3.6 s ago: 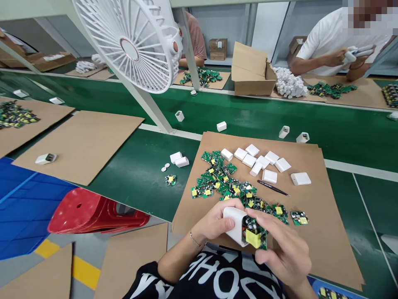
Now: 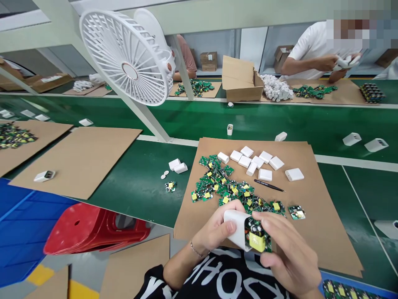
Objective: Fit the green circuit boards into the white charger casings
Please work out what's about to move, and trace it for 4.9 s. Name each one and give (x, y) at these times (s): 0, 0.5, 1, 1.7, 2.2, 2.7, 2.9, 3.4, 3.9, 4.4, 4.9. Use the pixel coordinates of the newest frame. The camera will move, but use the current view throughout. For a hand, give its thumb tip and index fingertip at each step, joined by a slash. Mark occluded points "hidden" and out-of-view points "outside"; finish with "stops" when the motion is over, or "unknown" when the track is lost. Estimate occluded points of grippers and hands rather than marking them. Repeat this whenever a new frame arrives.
white charger casing: (238, 228) (243, 221) (246, 166) (254, 167) (232, 203) (226, 200) (228, 198) (231, 198) (239, 207) (261, 210) (282, 223)
green circuit board: (257, 236) (255, 228) (235, 192) (248, 197) (258, 222) (253, 218) (254, 217) (255, 213) (248, 224) (248, 221) (251, 210)
white charger casing: (281, 136) (281, 136) (297, 132) (287, 159) stops
left hand: (235, 225)/(239, 224) (236, 213)/(239, 216) (226, 185)/(231, 188) (236, 191)/(240, 192) (239, 217)/(239, 210) (239, 214)/(240, 208) (239, 210)/(240, 207) (240, 205)/(239, 209) (243, 217)/(243, 215) (244, 220)/(244, 192) (252, 221)/(259, 205)
right hand: (265, 258)/(260, 221) (257, 247)/(256, 214) (301, 122)/(291, 127) (258, 211)/(252, 173) (262, 251)/(260, 205) (256, 239)/(253, 201) (255, 238)/(253, 200) (253, 227)/(253, 197) (251, 226)/(238, 190) (246, 216)/(244, 201) (278, 217)/(257, 191)

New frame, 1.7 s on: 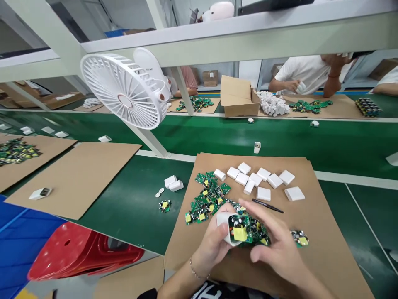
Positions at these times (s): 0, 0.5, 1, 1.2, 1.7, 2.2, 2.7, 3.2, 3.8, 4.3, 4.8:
white charger casing: (226, 228) (202, 272) (197, 265) (198, 263) (200, 266) (207, 281) (235, 280) hidden (223, 215) (227, 139) (238, 144)
green circuit board: (239, 229) (249, 266) (243, 260) (245, 257) (247, 252) (239, 264) (241, 256) (245, 243) hidden hidden hidden
left hand: (226, 224)/(232, 222) (227, 260)/(231, 244) (228, 254)/(232, 240) (227, 249)/(232, 240) (229, 242)/(231, 241) (232, 258)/(235, 250) (236, 256)/(238, 220) (245, 258)/(253, 238) (224, 187)/(235, 189) (232, 142)/(230, 136) (243, 172)/(246, 170)
right hand: (250, 249)/(244, 201) outside/(250, 244) (246, 288)/(243, 239) (246, 284)/(244, 236) (245, 268)/(244, 231) (242, 269)/(231, 219) (239, 251)/(237, 230) (272, 257)/(252, 218) (281, 220)/(276, 215) (290, 192)/(294, 186) (274, 207)/(270, 207)

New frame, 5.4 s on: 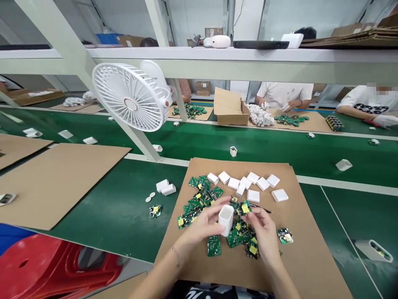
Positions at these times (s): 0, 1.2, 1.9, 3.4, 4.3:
white charger casing: (226, 219) (226, 234) (226, 241) (205, 191) hidden
green circuit board: (245, 208) (249, 235) (243, 241) hidden hidden
left hand: (228, 228)/(235, 212) (221, 217)/(228, 230) (225, 222)/(231, 236) (201, 189)/(207, 185) (207, 153)/(205, 139)
right hand: (246, 212)/(243, 217) (263, 246)/(255, 225) (250, 265)/(248, 235) (264, 223)/(241, 203) (260, 212)/(258, 208)

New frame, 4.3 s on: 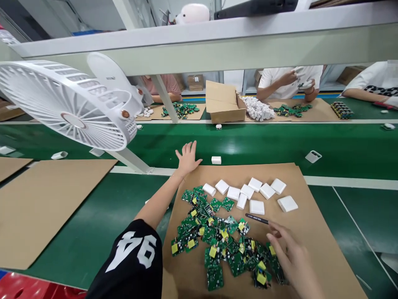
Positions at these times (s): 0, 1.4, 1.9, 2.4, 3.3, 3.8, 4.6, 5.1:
white charger casing: (216, 159) (225, 287) outside outside outside outside outside outside
green circuit board: hidden (269, 293) outside outside outside outside outside outside
left hand: (202, 160)/(198, 143) (216, 296)/(233, 282) outside/(230, 283) outside/(228, 288) (221, 298)/(226, 287) (218, 288)/(225, 280) (225, 288)/(230, 284) (227, 292)/(238, 281)
right hand: (268, 233)/(264, 225) outside/(262, 267) outside/(248, 284) outside/(244, 298) outside/(246, 294) outside outside/(250, 286) outside/(228, 261)

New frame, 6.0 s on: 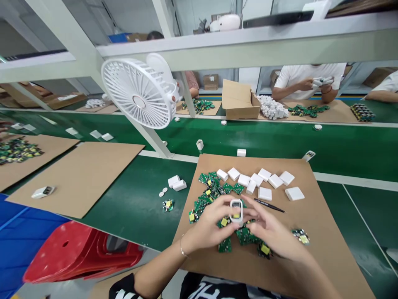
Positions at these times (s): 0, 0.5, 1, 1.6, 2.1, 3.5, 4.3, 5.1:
white charger casing: (236, 213) (225, 162) (230, 143) (356, 157) stops
white charger casing: (241, 152) (248, 150) (268, 165) (203, 206) (209, 226) (226, 255) (225, 257) (226, 249)
left hand: (235, 217)/(241, 208) (218, 158)/(227, 158) (241, 146)/(239, 138) (215, 207)/(212, 194) (223, 220)/(228, 206) (229, 216)/(243, 243) (231, 221)/(239, 244) (233, 222)/(234, 245)
right hand: (246, 215)/(241, 192) (245, 154)/(247, 150) (263, 167)/(263, 162) (245, 191)/(232, 190) (238, 197)/(233, 189) (257, 256)/(260, 231) (252, 260)/(250, 237) (255, 264)/(254, 240)

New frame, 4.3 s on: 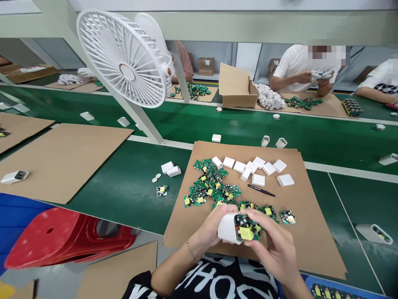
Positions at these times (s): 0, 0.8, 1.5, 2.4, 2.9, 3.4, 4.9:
white charger casing: (229, 228) (231, 223) (225, 236) (218, 182) (227, 168) (229, 132) (250, 137)
green circuit board: (247, 228) (249, 229) (250, 237) hidden hidden hidden hidden
white charger casing: (216, 138) (216, 138) (216, 138) (216, 138) (216, 138) (272, 143) (230, 218)
left hand: (229, 203)/(235, 224) (231, 203)/(230, 224) (234, 209)/(238, 225) (215, 180)/(220, 174) (216, 164)/(223, 166) (233, 131)/(232, 126) (242, 221)/(237, 209)
right hand: (247, 236)/(247, 216) (249, 240)/(251, 218) (251, 241)/(244, 218) (289, 222)/(254, 191) (274, 212)/(255, 205) (270, 139)/(274, 139) (244, 212)/(243, 201)

